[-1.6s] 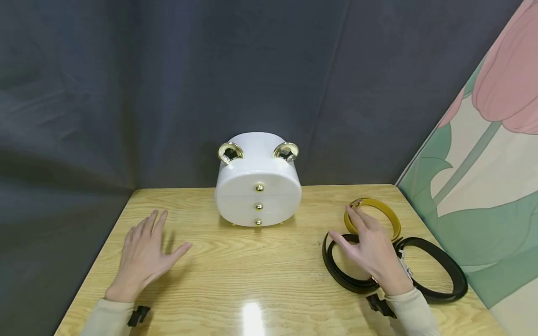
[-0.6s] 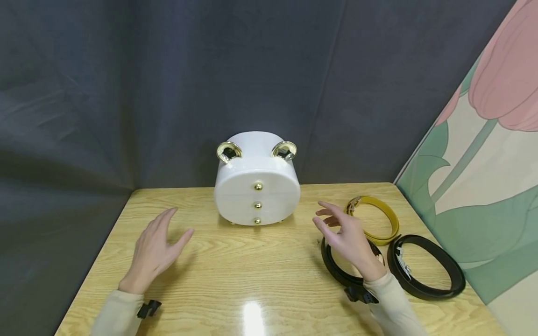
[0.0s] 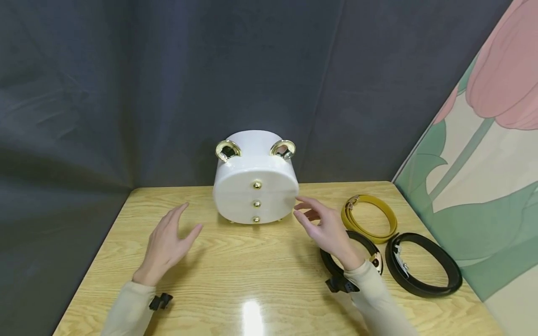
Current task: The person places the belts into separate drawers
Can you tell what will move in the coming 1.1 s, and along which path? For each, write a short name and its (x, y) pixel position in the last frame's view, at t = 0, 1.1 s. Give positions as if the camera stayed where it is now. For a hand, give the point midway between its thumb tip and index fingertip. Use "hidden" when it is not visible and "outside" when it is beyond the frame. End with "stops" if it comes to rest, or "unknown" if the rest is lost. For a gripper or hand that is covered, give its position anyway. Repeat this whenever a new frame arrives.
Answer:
left hand: (201, 213) (226, 190)
right hand: (301, 206) (267, 188)

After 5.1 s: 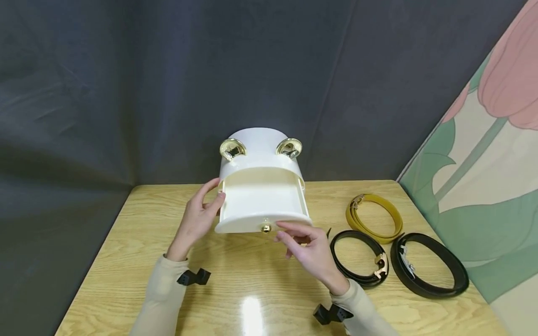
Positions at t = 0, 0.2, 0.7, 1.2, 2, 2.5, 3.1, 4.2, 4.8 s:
black belt with gold buckle: (358, 259) (358, 259) (358, 259) (358, 259) (358, 259) (358, 259) (356, 258) (355, 257) (350, 248)
right hand: (284, 231) (292, 232) (304, 233) (318, 236) (338, 235) (337, 242) stops

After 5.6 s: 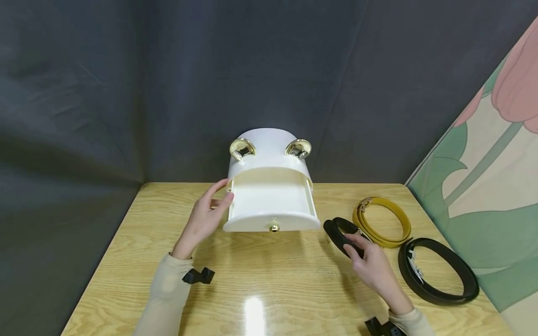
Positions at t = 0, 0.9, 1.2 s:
black belt with gold buckle: (349, 240) (348, 232) (348, 225)
right hand: (349, 241) (352, 231) (352, 228)

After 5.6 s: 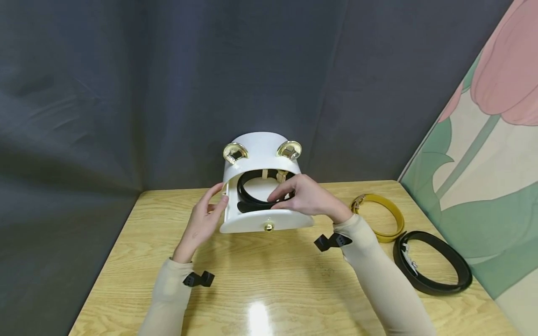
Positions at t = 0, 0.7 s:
right hand: (276, 206) (287, 179)

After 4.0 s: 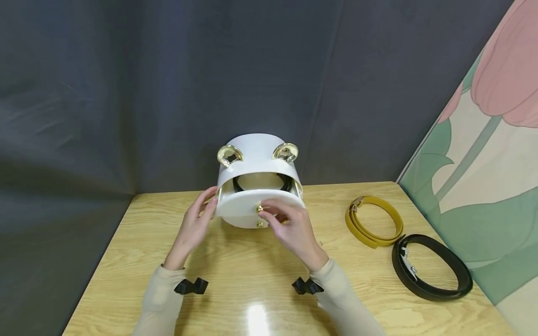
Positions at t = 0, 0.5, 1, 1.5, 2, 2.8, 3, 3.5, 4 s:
white drawer with arched front and gold knob: (259, 203) (259, 198) (259, 192) (260, 188) stops
white rectangular drawer with gold knob: (257, 220) (257, 220) (257, 220) (257, 220) (257, 220) (258, 209) stops
right hand: (266, 211) (265, 206) (266, 198) (266, 193) (266, 191) (267, 208) (265, 210) (265, 211) (265, 214)

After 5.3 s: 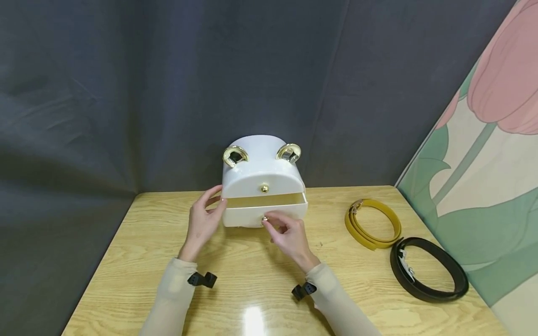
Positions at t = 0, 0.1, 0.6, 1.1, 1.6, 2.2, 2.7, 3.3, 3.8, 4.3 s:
white rectangular drawer with gold knob: (265, 217) (265, 217) (266, 222) (266, 228) stops
right hand: (269, 220) (269, 222) (271, 229) (271, 235) (272, 240) (278, 242) (286, 245) (303, 248) (324, 237) (341, 231)

